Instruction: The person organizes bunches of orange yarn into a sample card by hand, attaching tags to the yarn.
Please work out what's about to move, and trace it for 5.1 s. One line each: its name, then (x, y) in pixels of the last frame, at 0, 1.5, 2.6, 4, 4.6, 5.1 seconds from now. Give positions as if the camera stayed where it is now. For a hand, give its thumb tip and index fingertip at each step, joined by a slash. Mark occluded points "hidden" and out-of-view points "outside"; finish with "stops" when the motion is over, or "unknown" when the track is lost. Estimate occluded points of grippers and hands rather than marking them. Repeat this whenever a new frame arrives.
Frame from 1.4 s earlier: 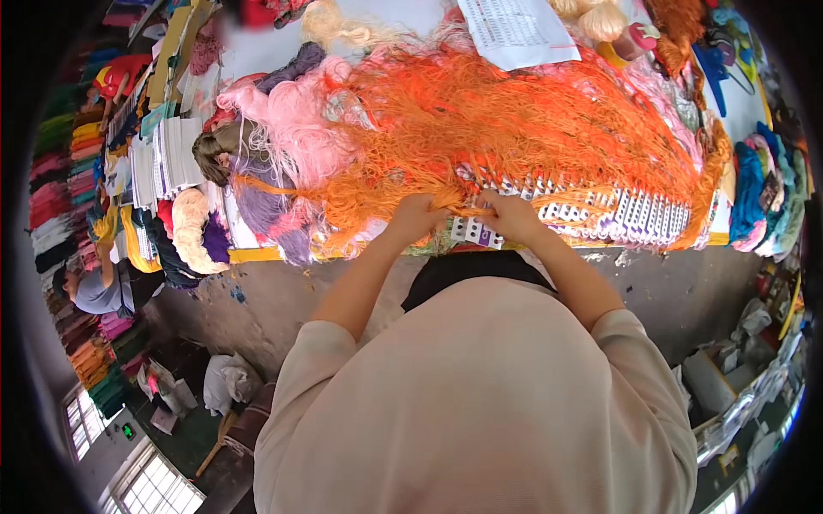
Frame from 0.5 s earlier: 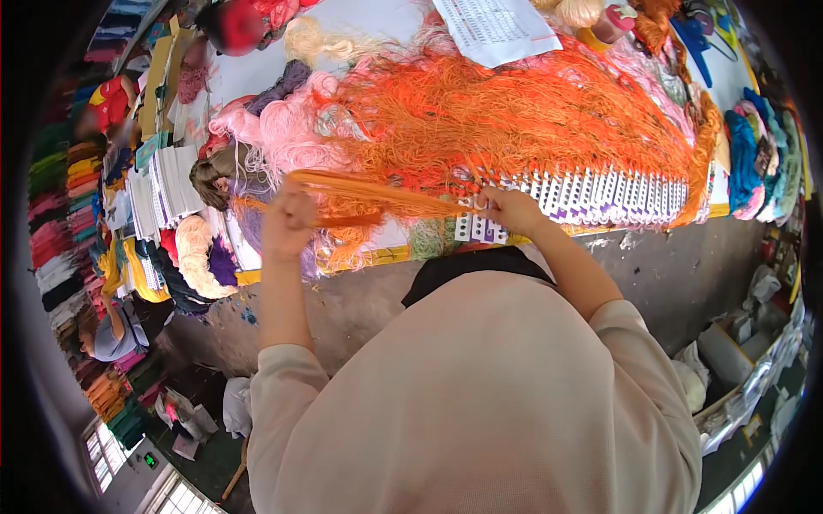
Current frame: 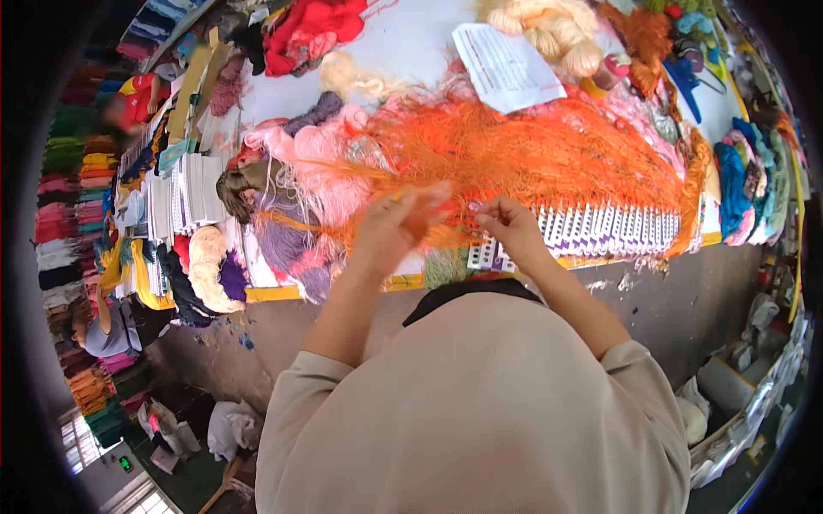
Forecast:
large orange yarn bundle: (379, 221) (576, 277) (451, 239) (376, 227) (425, 225) (424, 222)
thin orange yarn bunch: hidden hidden (533, 239) (632, 204) (490, 225) (492, 223)
left hand: (406, 189)/(430, 191) (636, 244)/(639, 230) (523, 212)/(559, 211) (367, 211)/(378, 203) (503, 229)/(500, 236) (498, 231)/(497, 235)
right hand: (482, 221)/(484, 215) (637, 251)/(632, 251) (554, 228)/(549, 230) (654, 208)/(650, 202) (513, 228)/(515, 227) (510, 230)/(514, 227)

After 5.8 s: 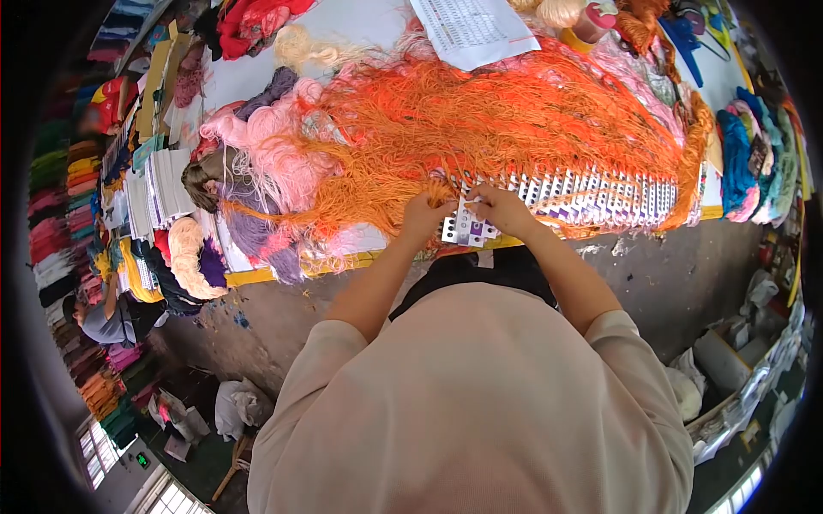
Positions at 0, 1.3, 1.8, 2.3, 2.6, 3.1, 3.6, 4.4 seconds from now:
large orange yarn bundle: (370, 199) (343, 204) (342, 206) (354, 204) (367, 203) (361, 201) (358, 203) (354, 204)
thin orange yarn bunch: (450, 199) (443, 205) (442, 205) (447, 204) (463, 205) (495, 199) (512, 203) (503, 203)
left hand: (454, 200)/(447, 204) (405, 197)/(416, 207) (398, 201)/(409, 201) (418, 195)/(425, 205) (461, 204)/(452, 211) (429, 195)/(428, 197) (424, 195)/(427, 203) (420, 194)/(419, 201)
right hand: (471, 207)/(473, 203) (472, 217)/(478, 201) (474, 216)/(480, 202) (477, 214)/(477, 200) (479, 209)/(481, 200) (552, 196)/(552, 198) (587, 198)/(584, 204) (559, 200)/(567, 185)

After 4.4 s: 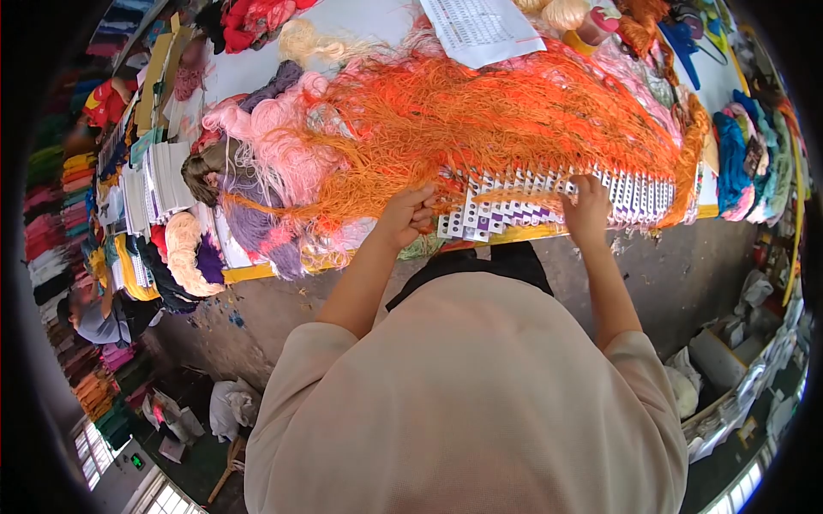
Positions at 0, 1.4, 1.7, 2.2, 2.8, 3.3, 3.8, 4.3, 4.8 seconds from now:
large orange yarn bundle: (364, 195) (361, 196) (356, 198) (352, 197) (351, 197) (364, 193) (375, 196) (362, 193) (300, 196)
thin orange yarn bunch: (512, 197) (486, 181) (486, 181) (488, 185) (496, 189) (505, 205) (528, 158) (520, 171) (373, 193)
left hand: (430, 186)/(429, 194) (453, 196)/(446, 191) (441, 192)/(442, 196) (433, 181)/(432, 191) (423, 180)/(427, 191) (452, 169)/(454, 181) (485, 215)/(480, 214) (441, 192)/(449, 195) (230, 168)/(250, 169)
right hand: (565, 195)/(572, 180) (473, 169)/(465, 176) (472, 171)/(466, 177) (478, 183)/(479, 169) (492, 192)/(496, 193) (511, 217)/(520, 225) (561, 132)/(561, 132) (493, 213)/(492, 210) (490, 209)/(492, 208)

